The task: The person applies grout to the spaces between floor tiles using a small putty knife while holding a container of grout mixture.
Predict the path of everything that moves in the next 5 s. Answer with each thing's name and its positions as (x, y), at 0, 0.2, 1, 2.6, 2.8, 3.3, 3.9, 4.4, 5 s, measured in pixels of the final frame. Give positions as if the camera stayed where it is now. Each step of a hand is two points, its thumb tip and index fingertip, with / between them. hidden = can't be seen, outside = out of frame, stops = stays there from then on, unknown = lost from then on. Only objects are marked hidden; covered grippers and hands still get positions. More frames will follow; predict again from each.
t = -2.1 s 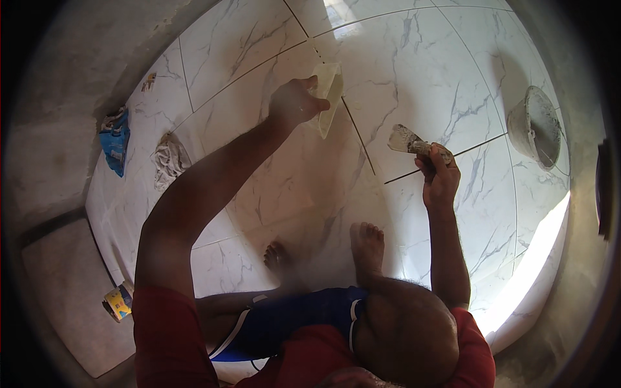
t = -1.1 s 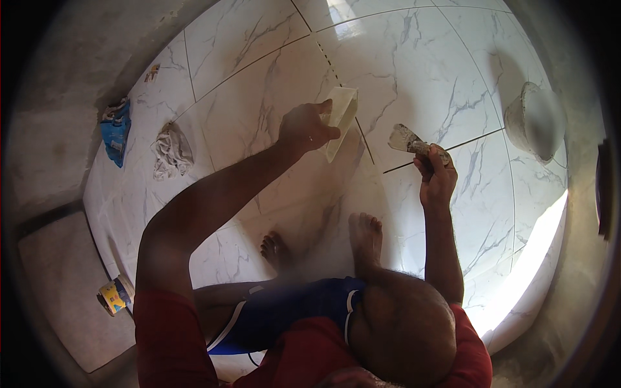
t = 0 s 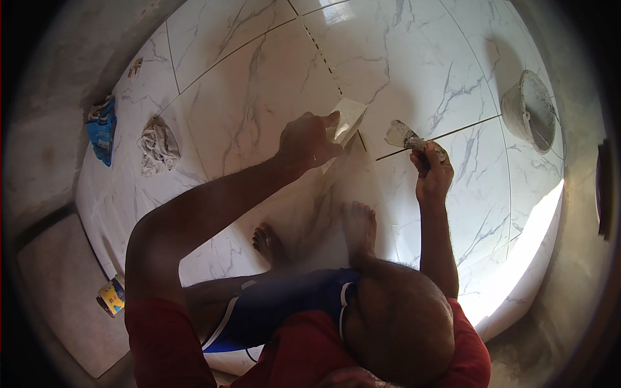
translucent plastic grout container: (346, 124) (349, 129) (356, 140) (156, 170) (150, 176) (133, 181) (125, 191) stops
small putty knife: (409, 140) (410, 142) (415, 147) (307, 8) (305, 14) (327, 46) (301, 15) (330, 52) (312, 13)
left hand: (336, 151)/(335, 116) (337, 158)/(335, 122) (341, 169)/(342, 134) (134, 208)/(145, 181) (122, 219)/(130, 196) (108, 235)/(116, 209) (103, 243)/(112, 221) (102, 250)/(105, 238) (98, 258)/(101, 240)
right hand: (430, 145)/(427, 142) (430, 147)/(427, 145) (435, 153)/(433, 150) (304, 11)/(307, 5) (302, 17)/(304, 11) (329, 48)/(327, 42) (301, 17)/(300, 12) (333, 54)/(328, 49) (312, 12)/(316, 5)

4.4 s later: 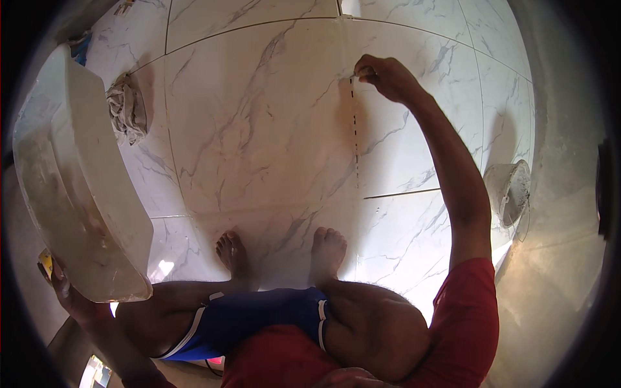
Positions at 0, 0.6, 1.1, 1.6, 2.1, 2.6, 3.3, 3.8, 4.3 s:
translucent plastic grout container: (80, 184) (75, 187) (77, 188) (86, 185) (88, 190) (74, 171) (61, 206) (63, 173) (61, 182)
small putty knife: (361, 74) (357, 21) (363, 73) (366, 141) (359, 163) (361, 178) (339, 22) (356, 157) (352, 167)
left hand: (58, 270)/(58, 249) (55, 281)/(55, 253) (54, 269)/(50, 248) (67, 269)/(48, 253) (74, 266)/(51, 250) (77, 242)/(54, 234) (61, 256)/(55, 243) (64, 240)/(59, 232) (68, 242)/(63, 236)
right hand: (362, 78)/(360, 71) (358, 20)/(365, 15) (361, 74)/(368, 66) (365, 142)/(373, 137) (356, 164)/(363, 158) (363, 178)/(369, 172) (344, 26)/(351, 18) (363, 167)/(364, 156) (361, 175)/(360, 165)

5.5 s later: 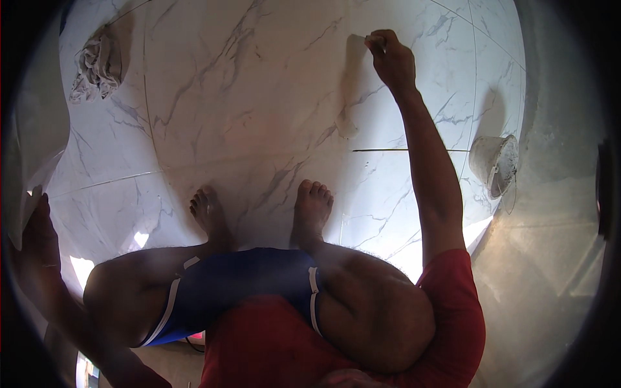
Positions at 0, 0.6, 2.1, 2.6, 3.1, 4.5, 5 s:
translucent plastic grout container: (35, 136) (33, 133) hidden (37, 135) hidden hidden (40, 110)
small putty knife: (372, 42) (363, 60) (356, 143) (363, 138) (357, 148) (401, 156) (363, 163)
right hand: (367, 42)/(377, 35) (361, 62)/(369, 56) (367, 157)/(365, 152) (365, 151)/(373, 142) (356, 157)/(365, 150) (399, 165)/(408, 163) (366, 171)/(372, 166)

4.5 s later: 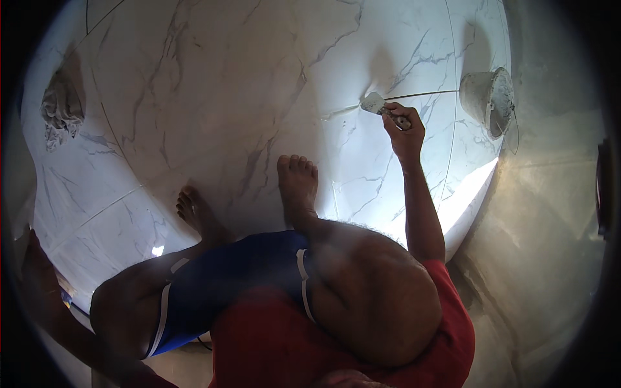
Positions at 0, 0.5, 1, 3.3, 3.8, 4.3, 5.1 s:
small putty knife: (382, 109) (340, 124) (397, 102) (381, 113) (398, 104) (386, 99) (401, 106)
right hand: (382, 118)/(391, 114) (345, 132)/(351, 125) (399, 111)/(404, 105) (384, 117)/(394, 108) (408, 106)/(418, 97) (394, 102)/(410, 94) (405, 105)/(419, 105)

